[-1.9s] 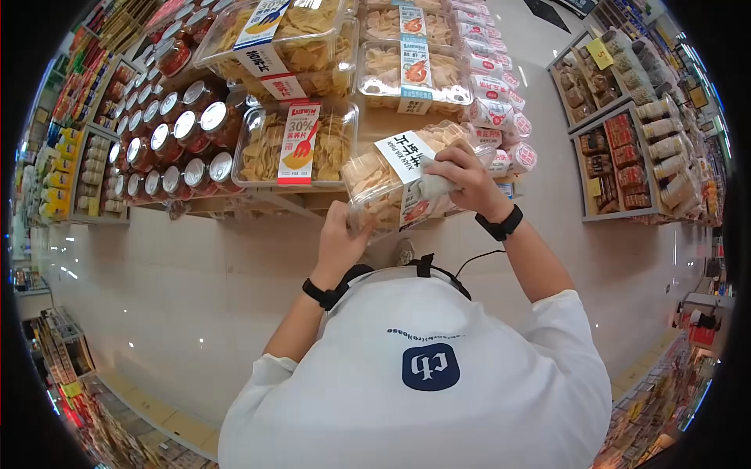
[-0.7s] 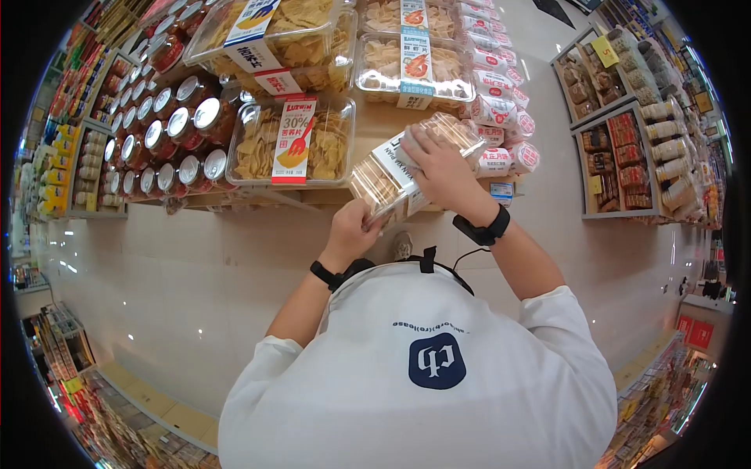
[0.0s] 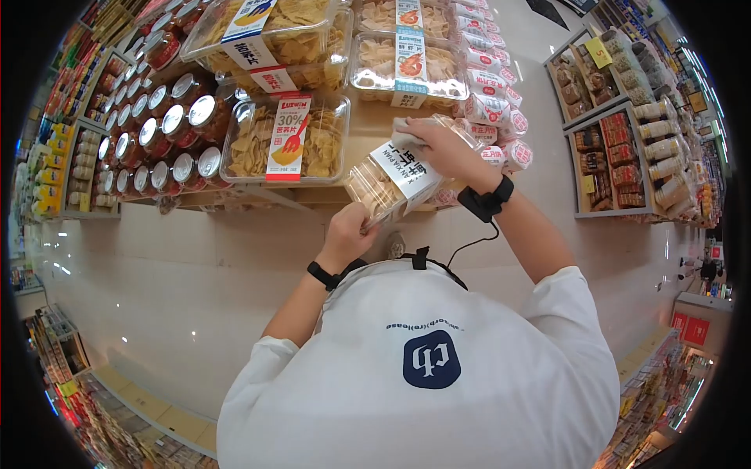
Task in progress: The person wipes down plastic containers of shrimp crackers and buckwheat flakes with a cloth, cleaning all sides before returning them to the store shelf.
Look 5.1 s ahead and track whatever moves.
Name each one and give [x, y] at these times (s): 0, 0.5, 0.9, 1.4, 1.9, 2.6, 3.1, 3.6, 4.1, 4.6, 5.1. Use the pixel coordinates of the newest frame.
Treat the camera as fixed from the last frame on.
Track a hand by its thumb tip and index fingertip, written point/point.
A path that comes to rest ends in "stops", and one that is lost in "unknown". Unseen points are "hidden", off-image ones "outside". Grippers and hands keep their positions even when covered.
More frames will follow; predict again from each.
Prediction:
clear box of shrimp crackers with dark blue and white label: [411, 170] [412, 166] [410, 171] [430, 194] [507, 227] [444, 275] [416, 268] [411, 265] [402, 261] [463, 253] [439, 273]
pale grey wiping cloth: [406, 134] [374, 202] [383, 206] [521, 178] [536, 236] [458, 237] [457, 226] [456, 235] [489, 255] [475, 278] [462, 225]
left hand: [376, 223]/[364, 222] [375, 229]/[366, 225] [377, 226]/[369, 224] [341, 222]/[328, 225] [419, 274]/[396, 250] [424, 301]/[406, 312] [377, 303]/[354, 312] [389, 305]/[369, 319] [317, 317]/[314, 304] [416, 282]/[396, 279] [427, 299]/[414, 318]
right hand: [416, 146]/[400, 126] [405, 214]/[373, 200] [410, 209]/[378, 197] [526, 182]/[526, 166] [529, 237]/[547, 226] [465, 257]/[453, 231] [471, 243]/[456, 216] [462, 250]/[445, 236] [470, 270]/[479, 235] [475, 276]/[480, 275] [451, 262]/[448, 209]

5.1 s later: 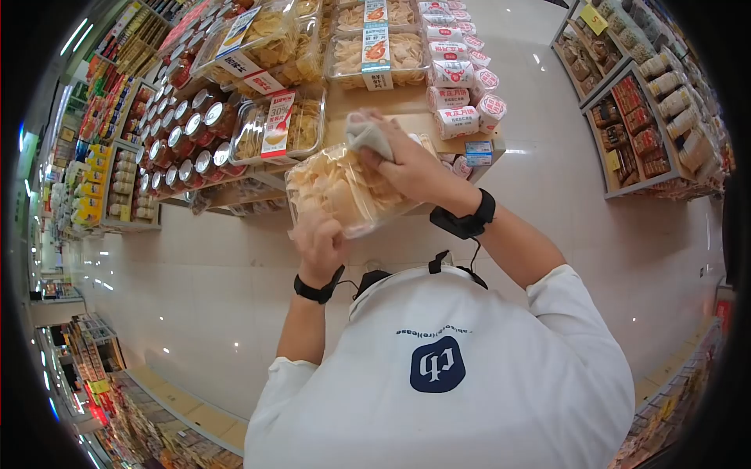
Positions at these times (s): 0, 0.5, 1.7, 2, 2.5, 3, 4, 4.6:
clear box of shrimp crackers with dark blue and white label: [358, 185] [342, 182] [360, 160] [354, 154] [347, 177] [340, 178] [369, 184] [366, 175]
pale grey wiping cloth: [367, 136] [364, 196] [429, 159] [417, 171] [401, 137] [410, 140] [435, 179] [406, 193]
left hand: [355, 216]/[334, 227] [317, 220]/[306, 228] [287, 209]/[265, 204] [351, 195]/[336, 171] [340, 209]/[349, 198] [321, 211]/[315, 199] [316, 221]/[299, 219] [346, 209]/[304, 203]
right hand: [361, 169]/[355, 126] [382, 202]/[340, 178] [436, 169]/[420, 145] [425, 180]/[408, 159] [399, 162]/[386, 136] [415, 159]/[399, 142] [428, 198]/[420, 166] [415, 218]/[393, 189]

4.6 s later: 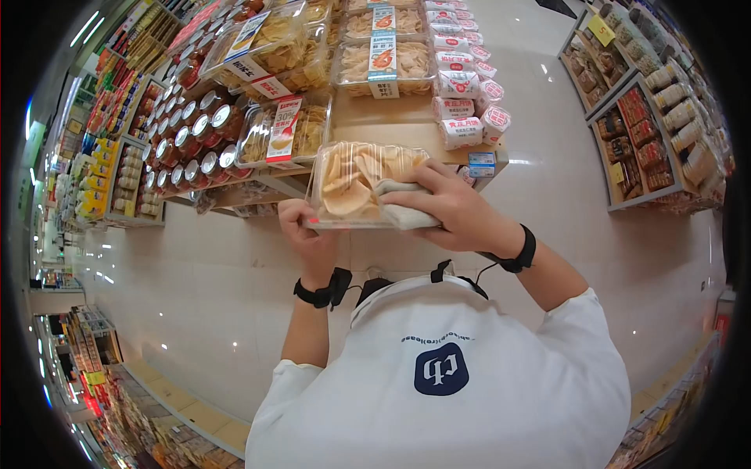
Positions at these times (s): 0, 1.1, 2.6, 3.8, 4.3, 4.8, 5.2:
clear box of shrimp crackers with dark blue and white label: [367, 185] [346, 158] [381, 179] [363, 176] [362, 174] [358, 165] [371, 156]
pale grey wiping cloth: [405, 205] [437, 176] [405, 160] [414, 136] [386, 201] [418, 165] [460, 163]
left hand: [346, 219]/[306, 210] [245, 210]/[259, 178] [309, 200]/[321, 186] [301, 200]/[312, 184] [296, 189]/[309, 176] [323, 172]/[320, 159] [411, 217]/[405, 152]
right hand: [413, 230]/[392, 202] [441, 160]/[432, 159] [412, 180]/[391, 139] [412, 156]/[400, 120] [396, 217]/[366, 177] [404, 178]/[406, 140] [441, 161]/[442, 146]

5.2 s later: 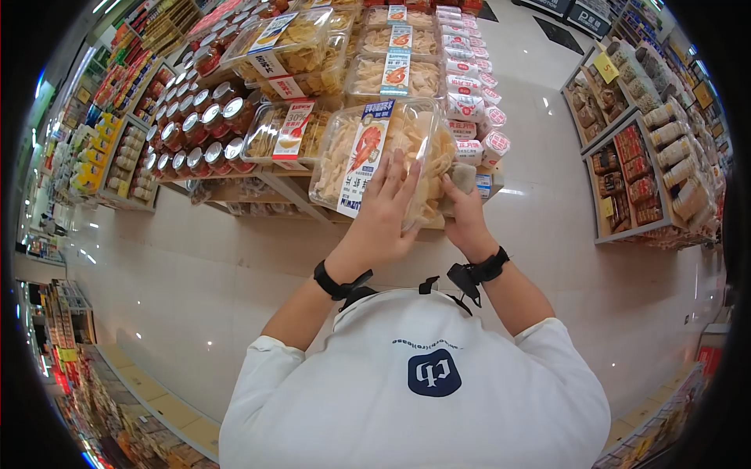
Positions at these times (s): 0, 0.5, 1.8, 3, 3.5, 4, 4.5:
clear box of shrimp crackers with dark blue and white label: [381, 162] [397, 160] [380, 181] [400, 93] [407, 79] [385, 111] [381, 107]
pale grey wiping cloth: [462, 178] [469, 180] [463, 203] [441, 140] [464, 101] [432, 83] [465, 123]
left hand: [414, 222]/[416, 160] [431, 219]/[449, 181] [312, 186]/[316, 184] [344, 133]/[350, 139] [360, 130]/[339, 122] [349, 108]/[341, 104] [343, 118]/[358, 126]
right hand: [445, 174]/[447, 161] [449, 171]/[462, 167] [457, 183]/[460, 184] [440, 122]/[449, 122] [446, 93]/[454, 92] [417, 89]/[421, 80] [444, 118]/[463, 113]

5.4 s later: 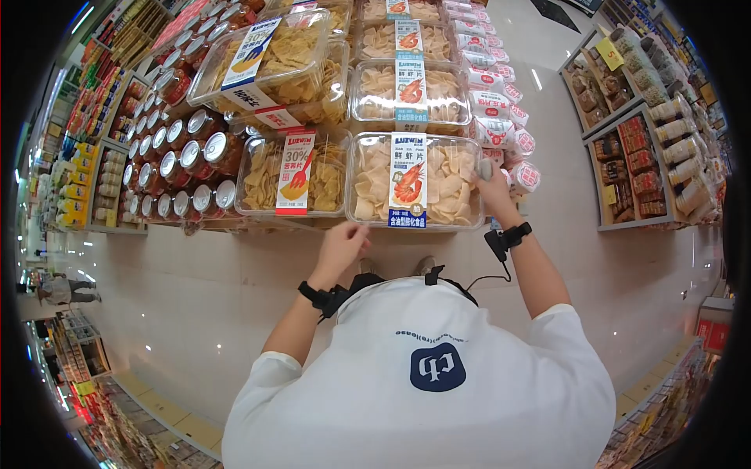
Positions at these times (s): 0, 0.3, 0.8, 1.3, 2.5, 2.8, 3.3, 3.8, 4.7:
pale grey wiping cloth: [485, 169] [485, 169] [486, 168] [485, 172] [481, 188] [477, 183] [507, 220] [496, 303] [352, 305]
left hand: [372, 231]/[366, 232] [364, 229]/[355, 191] [362, 226]/[355, 186] [362, 185]/[353, 165] [379, 220]/[383, 183] [375, 217]/[380, 179] [387, 229]/[393, 202] [347, 337]/[343, 337] [344, 299]/[340, 295]
right hand: [470, 172]/[481, 157] [475, 170]/[483, 153] [478, 172]/[485, 154] [478, 174]/[486, 156] [474, 195]/[483, 170] [471, 196]/[474, 171] [501, 233]/[522, 207] [493, 306]/[494, 304] [348, 314]/[350, 281]

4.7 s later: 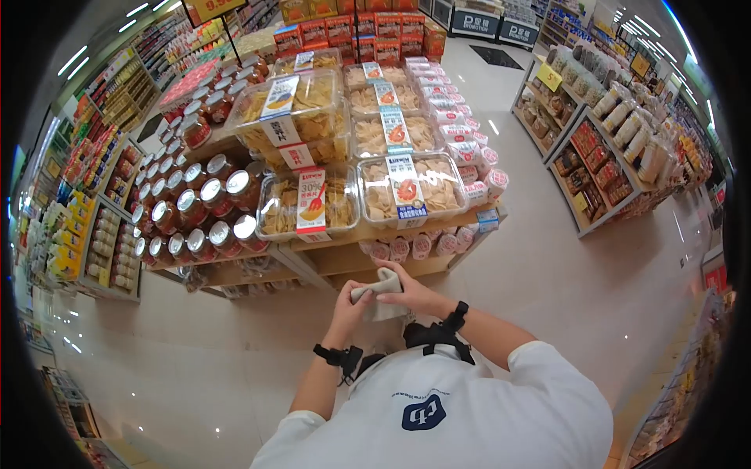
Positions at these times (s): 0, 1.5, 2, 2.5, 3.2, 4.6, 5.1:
pale grey wiping cloth: [380, 294] [363, 234] [352, 237] [347, 109] [317, 81] [329, 214] [333, 208]
clear box of buckwheat flakes with blue fork label: [286, 106] [286, 106] [286, 106] [286, 106] [266, 74] [315, 240] [316, 240]
left hand: [372, 291]/[367, 290] [274, 250]/[270, 253] [260, 234]/[259, 244] [222, 131]/[224, 132] [201, 104]/[216, 98] [258, 265]/[266, 243] [255, 267]/[267, 246]
right hand: [379, 298]/[376, 270] [367, 227]/[368, 221] [355, 228]/[360, 221] [357, 96]/[354, 96] [322, 68]/[323, 63] [342, 224]/[328, 210] [353, 218]/[328, 200]

